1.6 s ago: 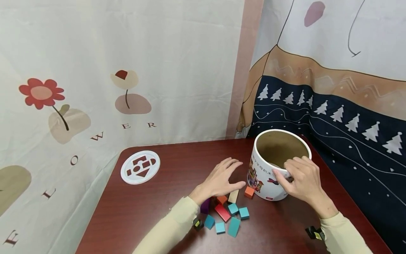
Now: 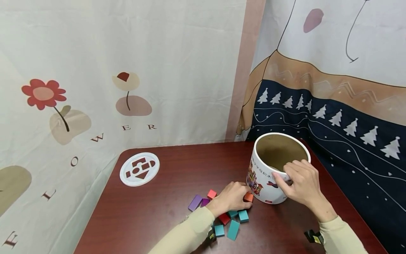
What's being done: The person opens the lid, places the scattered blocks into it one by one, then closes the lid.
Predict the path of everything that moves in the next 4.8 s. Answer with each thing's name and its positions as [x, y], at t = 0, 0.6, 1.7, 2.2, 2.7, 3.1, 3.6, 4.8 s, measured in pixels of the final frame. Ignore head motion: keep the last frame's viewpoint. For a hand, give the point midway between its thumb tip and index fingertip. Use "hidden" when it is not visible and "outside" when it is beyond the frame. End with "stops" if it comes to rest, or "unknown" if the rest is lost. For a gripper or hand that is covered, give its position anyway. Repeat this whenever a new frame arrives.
orange cube block: [249, 198] [248, 198] [236, 168] [236, 154] [246, 142] [259, 138] [274, 142] hidden
left hand: [246, 200] [244, 201] [233, 171] [233, 157] [243, 145] [256, 141] [271, 145] [281, 145]

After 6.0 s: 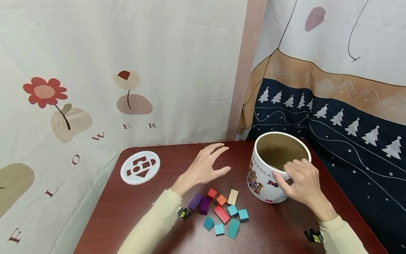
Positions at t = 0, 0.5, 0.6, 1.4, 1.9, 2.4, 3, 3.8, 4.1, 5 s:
red cube block: [212, 193] [212, 193] [212, 193] [212, 193] [212, 193] [211, 190] [215, 171] [235, 148] [246, 143] [277, 141]
left hand: [224, 159] [213, 185] [212, 188] [210, 196] [210, 196] [207, 192] [212, 174] [233, 150] [244, 145] [275, 142]

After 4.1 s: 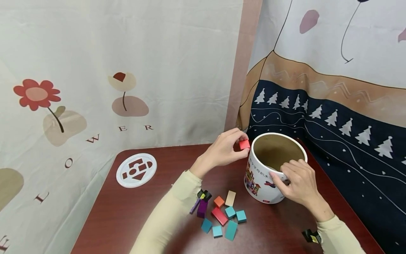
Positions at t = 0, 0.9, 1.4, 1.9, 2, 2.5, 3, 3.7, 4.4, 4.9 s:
red cube block: [244, 144] [274, 142] [275, 147] hidden hidden hidden hidden hidden hidden hidden
left hand: [242, 146] [272, 143] [274, 146] [277, 146] [277, 146] [272, 146] [249, 148] [207, 163] [192, 195] [193, 204]

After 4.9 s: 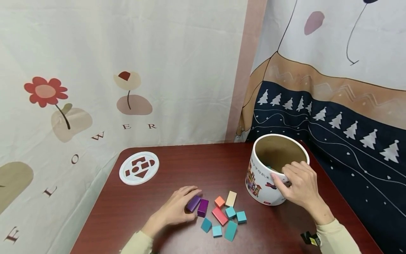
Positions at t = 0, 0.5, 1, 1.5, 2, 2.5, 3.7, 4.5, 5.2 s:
dark violet rectangular block: [193, 203] [194, 203] [191, 203] [189, 202] [191, 190] [201, 173] [249, 141] [277, 141] [276, 150]
left hand: [193, 203] [193, 204] [190, 204] [188, 203] [190, 190] [201, 172] [250, 141] [277, 141] [278, 146]

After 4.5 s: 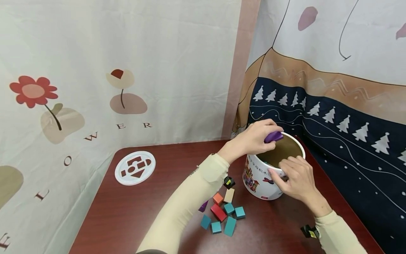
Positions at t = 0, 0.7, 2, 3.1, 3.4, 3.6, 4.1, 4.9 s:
dark violet rectangular block: [273, 137] [273, 146] hidden hidden hidden hidden hidden hidden
left hand: [274, 137] [275, 142] [253, 141] [204, 185] [203, 192] [202, 196] [200, 200] [196, 205]

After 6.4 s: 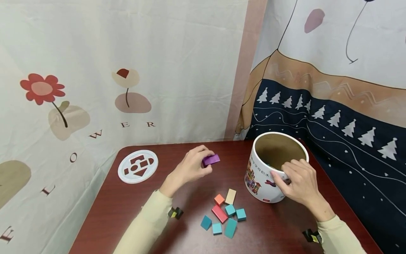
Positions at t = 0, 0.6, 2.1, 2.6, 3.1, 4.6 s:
magenta-purple rectangular block: [211, 160] [237, 141] [277, 151] hidden hidden hidden
left hand: [206, 161] [232, 142] [276, 145] [279, 142] [264, 141] [219, 194]

